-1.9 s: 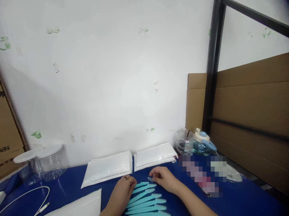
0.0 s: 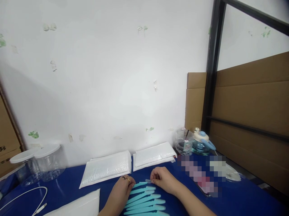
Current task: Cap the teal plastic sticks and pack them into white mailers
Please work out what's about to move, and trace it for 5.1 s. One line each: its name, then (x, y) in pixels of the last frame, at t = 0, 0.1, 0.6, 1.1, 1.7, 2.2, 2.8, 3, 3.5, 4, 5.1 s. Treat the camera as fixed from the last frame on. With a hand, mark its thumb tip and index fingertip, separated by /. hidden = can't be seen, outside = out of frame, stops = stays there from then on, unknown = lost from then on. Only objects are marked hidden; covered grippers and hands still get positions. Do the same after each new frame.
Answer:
white bubble mailer: (78, 207) (78, 207) (78, 207) (78, 207) (78, 207) (78, 207) (78, 207) (78, 207) (78, 207) (78, 207) outside
bunch of teal sticks: (144, 203) (144, 203) (144, 203) (144, 203) (144, 203) (144, 203) (148, 202) (150, 206) outside outside outside
left hand: (133, 182)/(135, 187) (132, 183)/(135, 187) (133, 183)/(136, 186) (133, 183)/(136, 187) (133, 181)/(136, 186) (137, 186)/(139, 185) outside/(149, 181) outside/(148, 190) outside/(148, 213) outside outside
right hand: (154, 182)/(152, 182) (154, 181)/(152, 182) (155, 182)/(152, 183) (155, 183)/(152, 183) (155, 183)/(152, 184) (152, 184)/(150, 183) (154, 211)/(147, 186) (154, 215)/(148, 194) outside/(150, 205) outside (174, 201)/(169, 194)

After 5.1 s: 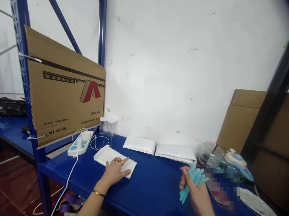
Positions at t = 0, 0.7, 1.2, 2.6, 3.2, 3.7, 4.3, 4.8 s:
white bubble mailer: (115, 161) (118, 176) (126, 177) (157, 170) (156, 170) (158, 170) (153, 174) (165, 158)
bunch of teal sticks: (192, 181) (187, 190) (185, 178) (172, 146) hidden hidden hidden hidden
left hand: (130, 170)/(129, 161) (119, 186)/(123, 154) (134, 182)/(140, 164) (160, 176)/(155, 157) (160, 175)/(154, 155) (156, 184)/(156, 157) (150, 165)/(151, 166) (127, 143)/(129, 143)
right hand: (183, 171)/(181, 169) (179, 177)/(178, 188) (179, 164)/(178, 174) (161, 142)/(159, 140) (155, 146)/(155, 144) (157, 174)/(160, 143) (164, 160)/(164, 164) unknown

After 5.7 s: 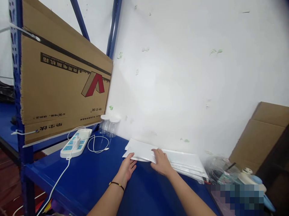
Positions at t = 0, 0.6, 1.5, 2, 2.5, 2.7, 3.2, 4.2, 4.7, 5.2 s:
white bubble mailer: (141, 151) (159, 175) (154, 162) (154, 147) (113, 164) stops
bunch of teal sticks: hidden hidden (164, 189) (165, 190) (171, 195) stops
left hand: (133, 154)/(134, 155) (148, 155)/(137, 147) (154, 137)/(145, 128) (159, 158)/(157, 139) (154, 173)/(153, 167) (164, 181)/(164, 177) (156, 172)/(156, 170) (162, 185)/(161, 180) (157, 175)/(156, 174) (165, 188)/(161, 186)
right hand: (155, 164)/(152, 151) (171, 209)/(169, 172) (166, 196)/(162, 182) (169, 198)/(163, 186) (186, 184)/(182, 182) (182, 187)/(180, 187) (183, 183)/(183, 185) (178, 186)/(179, 187) (180, 185)/(182, 187) (182, 195)/(181, 193)

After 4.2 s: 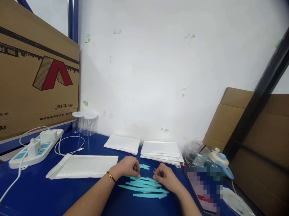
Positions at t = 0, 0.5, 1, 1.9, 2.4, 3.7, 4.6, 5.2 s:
teal plastic stick: (149, 196) (149, 196) (149, 196) (149, 196) (149, 196) (149, 196) (149, 196) (149, 186)
clear plastic cap: hidden hidden hidden hidden hidden hidden (164, 197) (160, 191)
left hand: (139, 178)/(138, 173) (135, 169)/(135, 168) (141, 181)/(138, 179) (139, 168)/(137, 167) (139, 177)/(137, 174) (143, 181)/(141, 180) (136, 177)/(136, 177) (144, 190)/(142, 186)
right hand: (155, 176)/(156, 177) (158, 174)/(159, 176) (158, 184)/(158, 182) (160, 175)/(161, 175) (161, 180)/(162, 180) (163, 185)/(163, 184) (157, 181)/(157, 182) (163, 196)/(163, 192)

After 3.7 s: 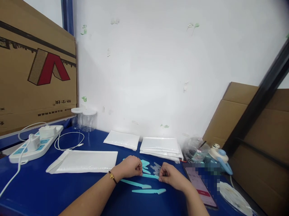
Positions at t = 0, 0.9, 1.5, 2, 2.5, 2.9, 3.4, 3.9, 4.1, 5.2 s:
teal plastic stick: (148, 191) (148, 191) (147, 180) (143, 166) (145, 160) (144, 159) (145, 159) (145, 163) (145, 173) (142, 188)
clear plastic cap: hidden (162, 191) (158, 186) (161, 176) (164, 160) (162, 160) (160, 158) (154, 163) (153, 173) (154, 192)
left hand: (142, 176)/(140, 174) (135, 172)/(134, 172) (143, 184)/(141, 181) (142, 169)/(142, 171) (143, 160)/(141, 166) (144, 162)/(143, 163) (144, 159)/(142, 163) (145, 163)/(143, 167) (143, 175)/(143, 177) (137, 162)/(138, 163)
right hand: (161, 180)/(161, 179) (155, 175)/(156, 177) (161, 190)/(161, 186) (164, 181)/(165, 180) (165, 160)/(164, 158) (163, 160)/(163, 159) (164, 157)/(162, 159) (157, 161)/(156, 164) (155, 171)/(156, 174) (159, 169)/(159, 170)

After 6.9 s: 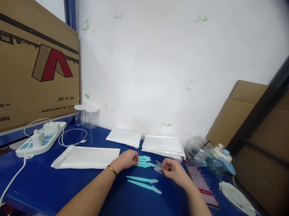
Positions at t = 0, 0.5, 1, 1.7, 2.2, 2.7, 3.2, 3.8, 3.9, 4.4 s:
teal plastic stick: (142, 158) (143, 158) (143, 157) (143, 156) (145, 158) (143, 173) (140, 174) stops
clear plastic cap: (159, 168) (160, 162) (160, 160) (159, 158) (157, 161) (155, 175) (153, 176) stops
clear plastic cap: hidden hidden hidden hidden hidden hidden (157, 165) (159, 160) (159, 160) (160, 156)
left hand: (136, 165)/(137, 162) (138, 160)/(138, 159) (140, 157)/(138, 157) (138, 159)/(138, 158) (138, 160)/(138, 158) (137, 174)/(137, 173) (136, 163)/(136, 162) (141, 158)/(139, 159) stops
right hand: (162, 170)/(163, 171) (163, 162)/(164, 165) (163, 162)/(166, 163) (166, 162)/(165, 164) (164, 165)/(162, 167) (162, 177)/(160, 179) (161, 172)/(158, 173) (161, 158)/(163, 160) (161, 158)/(162, 160) (162, 157)/(161, 154)

